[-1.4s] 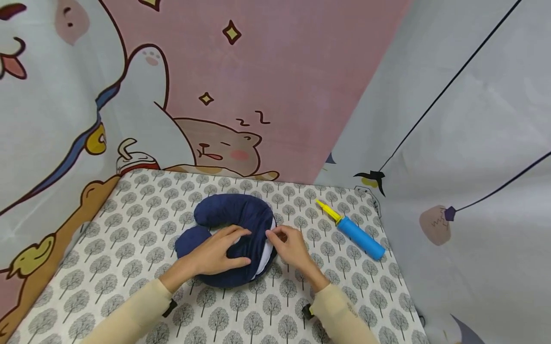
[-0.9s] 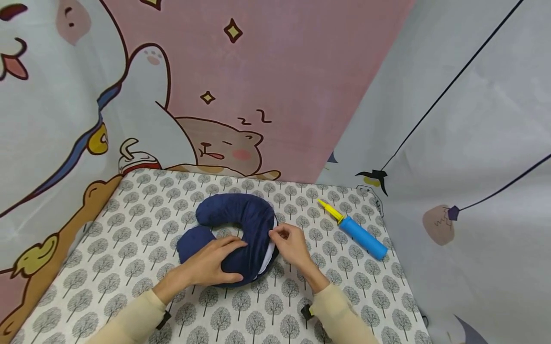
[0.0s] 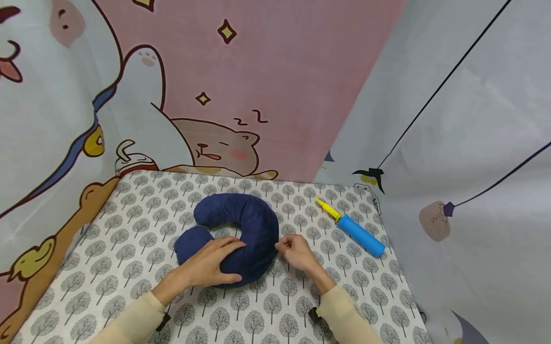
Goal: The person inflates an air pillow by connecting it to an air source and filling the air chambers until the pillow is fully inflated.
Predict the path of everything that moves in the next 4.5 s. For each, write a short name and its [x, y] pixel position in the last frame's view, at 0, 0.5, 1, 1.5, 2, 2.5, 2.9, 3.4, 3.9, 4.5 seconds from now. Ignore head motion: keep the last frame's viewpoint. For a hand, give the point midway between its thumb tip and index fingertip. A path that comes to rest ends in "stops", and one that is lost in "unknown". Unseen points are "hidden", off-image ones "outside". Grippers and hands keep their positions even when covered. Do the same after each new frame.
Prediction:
navy blue U-shaped neck pillow: [241, 237] [241, 237] [237, 229] [231, 225] stops
left hand: [250, 262] [249, 263] [229, 246] [209, 238] [211, 241] [217, 242] [248, 222] [275, 212] [274, 217] [271, 214]
right hand: [283, 248] [287, 239] [288, 235] [280, 230] [272, 223] stops

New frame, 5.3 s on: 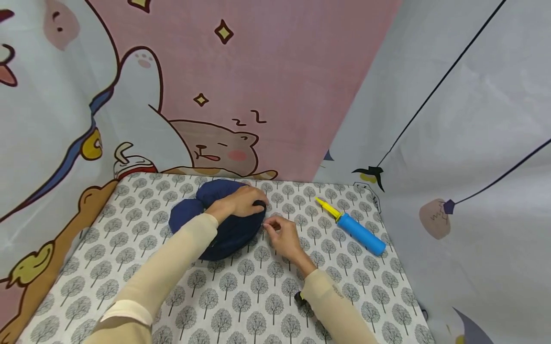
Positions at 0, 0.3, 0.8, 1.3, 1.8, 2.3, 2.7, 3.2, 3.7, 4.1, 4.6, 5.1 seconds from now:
navy blue U-shaped neck pillow: [229, 225] [230, 225] [231, 225] [228, 219] [232, 222] [239, 222] [239, 221] [241, 216] [246, 215] [247, 214] [246, 211] [252, 211]
left hand: [272, 207] [273, 216] [273, 219] [268, 202] [275, 215] [280, 221] [280, 214] [285, 209] [287, 220] [286, 218] [288, 210] [280, 199]
right hand: [270, 225] [273, 221] [274, 223] [268, 229] [276, 225] [282, 223] [281, 225] [281, 228] [288, 226] [288, 225] [283, 230] [294, 226]

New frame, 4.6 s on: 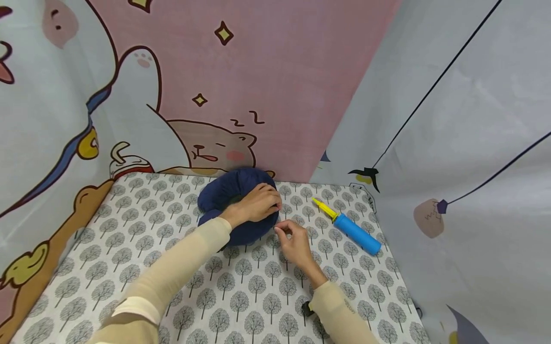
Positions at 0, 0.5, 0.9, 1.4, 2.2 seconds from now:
left hand: [286, 210] [278, 199] [245, 186] [228, 186] [222, 203]
right hand: [280, 229] [291, 225] [297, 224] [285, 221] [293, 213]

